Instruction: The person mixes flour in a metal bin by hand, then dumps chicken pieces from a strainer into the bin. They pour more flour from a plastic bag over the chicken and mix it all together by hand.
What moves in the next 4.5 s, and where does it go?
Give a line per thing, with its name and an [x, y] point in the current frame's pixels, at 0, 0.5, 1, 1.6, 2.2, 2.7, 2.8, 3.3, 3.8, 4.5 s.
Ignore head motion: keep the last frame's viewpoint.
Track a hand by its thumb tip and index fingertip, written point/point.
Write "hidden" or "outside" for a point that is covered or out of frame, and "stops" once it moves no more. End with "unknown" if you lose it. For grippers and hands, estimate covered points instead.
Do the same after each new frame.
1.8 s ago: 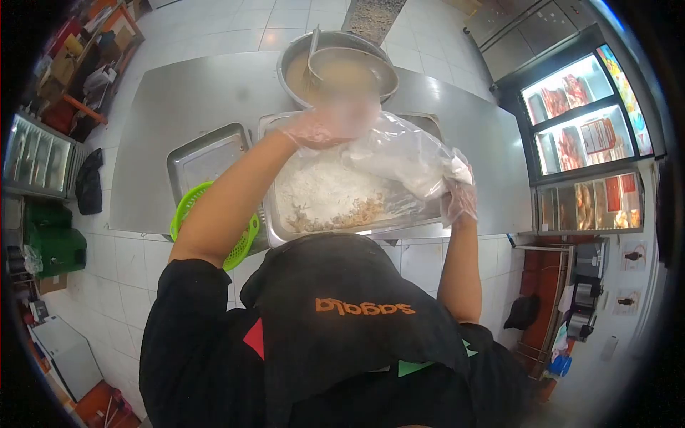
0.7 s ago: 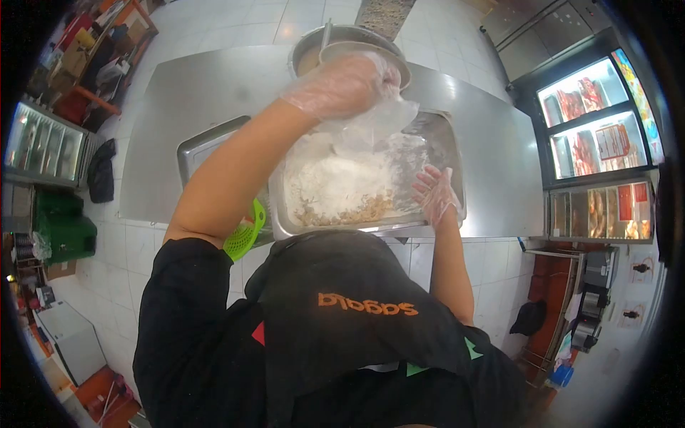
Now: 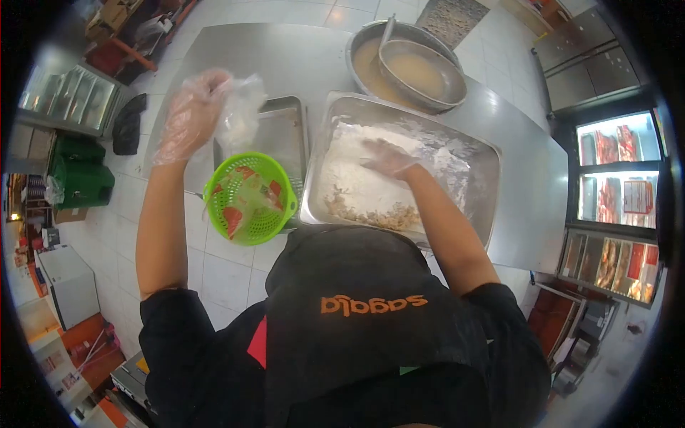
clear plastic flour bag: [240, 112] [246, 133] [234, 141] stops
flour-coated chicken pieces: [369, 198] [370, 184] [382, 183] [384, 179] [387, 176] [384, 178] [386, 175] [395, 168] [392, 166] [388, 167]
left hand: [225, 87]/[224, 85] [261, 116]/[260, 106] [360, 176]/[352, 171] [374, 189]/[360, 188] [346, 145]/[337, 142] [337, 188]/[327, 188] [351, 187]/[343, 192] [348, 186]/[339, 185] [368, 196]/[359, 197] [361, 146]/[356, 155]
right hand: [361, 164]/[364, 142] [395, 215]/[385, 190] [375, 172]/[372, 164] [386, 184]/[389, 186] [408, 138]/[409, 138] [427, 159]/[427, 158] [419, 182]/[417, 183] [424, 177]/[423, 174] [391, 201]/[391, 194] [397, 145]/[394, 153]

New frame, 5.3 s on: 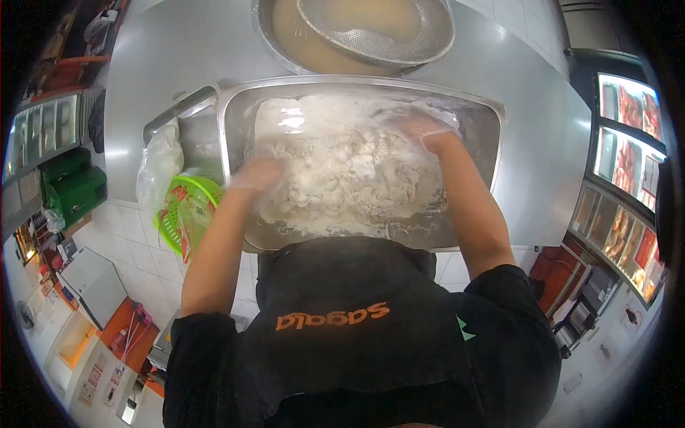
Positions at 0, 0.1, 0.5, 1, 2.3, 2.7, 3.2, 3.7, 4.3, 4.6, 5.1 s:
flour-coated chicken pieces: [348, 177] [344, 172] [338, 167] [348, 170] [334, 166] [337, 183] [341, 173] [329, 159] [329, 165] [338, 173] [349, 167]
left hand: [281, 176]/[285, 162] [300, 198]/[295, 172] [306, 184]/[295, 178] [329, 193]/[329, 184] [316, 195]/[313, 184] [306, 212]/[303, 201] [298, 181]/[292, 161] [300, 132]/[304, 126] [308, 172]/[315, 147] [308, 175]/[323, 143] [278, 195]/[286, 179]
right hand: [375, 126]/[371, 118] [379, 145]/[380, 141] [357, 172]/[372, 155] [353, 203]/[352, 191] [335, 166]/[353, 158] [380, 200]/[386, 169] [414, 157]/[422, 141] [335, 130]/[338, 127] [347, 172]/[340, 152] [357, 186]/[342, 169] [423, 162]/[424, 142]

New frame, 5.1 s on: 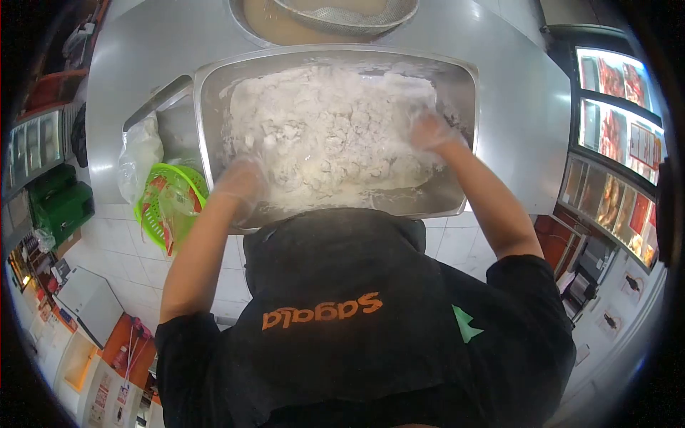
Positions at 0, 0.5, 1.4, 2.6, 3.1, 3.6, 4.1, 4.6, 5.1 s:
flour-coated chicken pieces: [326, 139] [306, 145] [306, 128] [302, 131] [303, 132] [309, 144] [308, 130] [305, 127] [313, 149]
left hand: [257, 175]/[264, 158] [289, 170]/[289, 172] [281, 154]/[276, 141] [277, 142]/[282, 125] [270, 91]/[277, 99] [277, 180]/[280, 173] [257, 138]/[253, 126] [261, 85]/[251, 97] [276, 178]/[278, 163]
right hand: [401, 127]/[400, 109] [314, 163]/[309, 140] [333, 131]/[333, 120] [319, 127]/[316, 103] [300, 75]/[308, 84] [342, 155]/[338, 151] [352, 127]/[364, 101] [318, 73]/[325, 79] [353, 112]/[350, 110]

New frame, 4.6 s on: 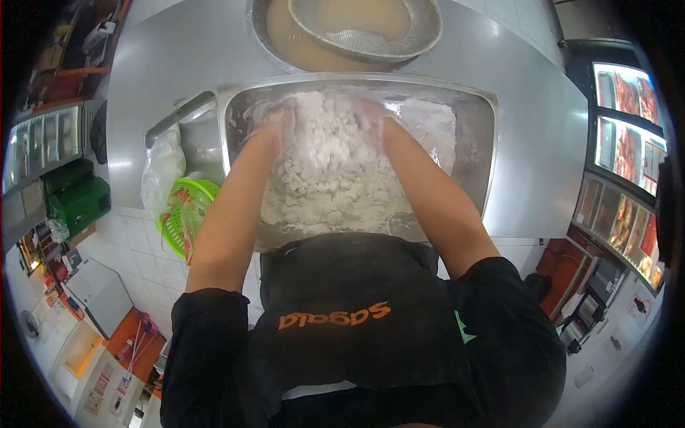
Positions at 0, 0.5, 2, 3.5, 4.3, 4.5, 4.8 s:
flour-coated chicken pieces: [326, 150] [335, 175] [331, 158] [325, 160] [329, 164] [329, 154] [332, 159]
left hand: [284, 105]/[274, 115] [298, 201]/[299, 185] [290, 183]/[286, 177] [310, 151]/[316, 154] [318, 193]/[316, 170] [299, 181]/[291, 166] [288, 121]/[291, 124]
right hand: [342, 99]/[348, 102] [375, 142]/[371, 137] [355, 146]/[364, 140] [326, 148]/[328, 125] [339, 169]/[333, 145] [362, 136]/[369, 131] [373, 93]/[359, 96]

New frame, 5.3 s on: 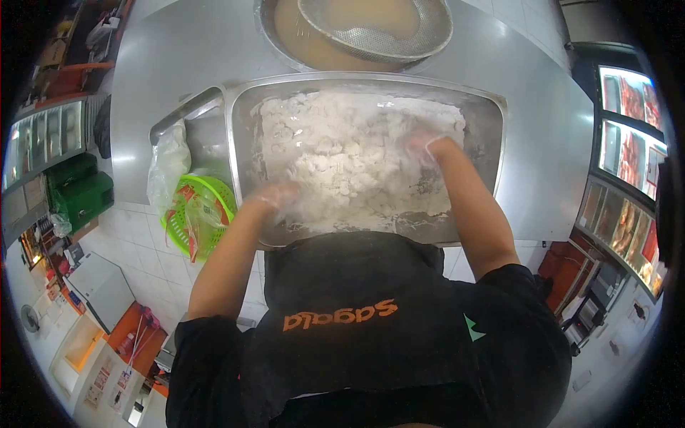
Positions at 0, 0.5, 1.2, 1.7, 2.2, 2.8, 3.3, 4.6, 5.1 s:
flour-coated chicken pieces: [342, 171] [340, 163] [340, 154] [352, 174] [338, 158] [343, 190] [341, 179] [352, 174] [338, 170]
left hand: [303, 192]/[300, 190] [310, 198]/[310, 191] [313, 115]/[321, 119] [315, 193]/[318, 192] [323, 161]/[319, 133] [290, 143]/[307, 140] [305, 193]/[302, 182] [299, 213]/[295, 208] [321, 209]/[317, 207]
right hand: [387, 145]/[395, 145] [345, 164]/[358, 133] [355, 119]/[350, 111] [377, 197]/[372, 173] [351, 166]/[364, 135] [371, 194]/[373, 174] [410, 232]/[415, 221] [449, 157]/[450, 152] [384, 202]/[373, 191]

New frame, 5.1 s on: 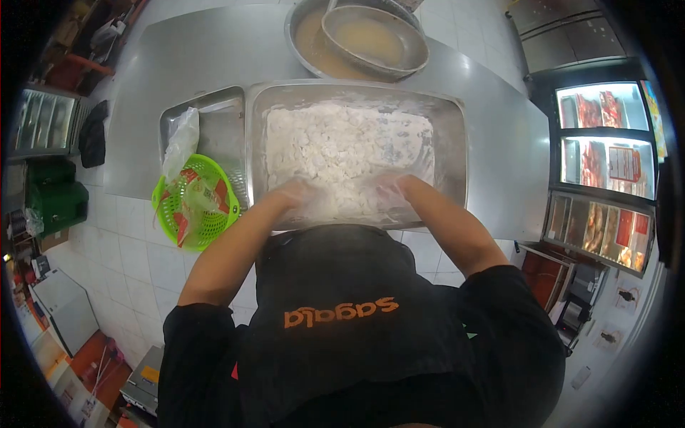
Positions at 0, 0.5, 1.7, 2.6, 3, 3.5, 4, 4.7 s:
flour-coated chicken pieces: [334, 166] [335, 156] [334, 162] [337, 158] [334, 148] [336, 163] [336, 156] [330, 145]
left hand: [319, 198]/[313, 200] [320, 173]/[317, 157] [299, 171]/[291, 175] [316, 185]/[310, 169] [320, 161]/[315, 155] [318, 199]/[310, 178] [323, 179]/[324, 166] [310, 118]/[318, 127]
right hand: [373, 197]/[362, 190] [344, 171]/[348, 151] [367, 149]/[370, 147] [366, 189]/[366, 186] [348, 151]/[352, 132] [358, 189]/[362, 163] [343, 159]/[335, 149] [342, 118]/[334, 121]

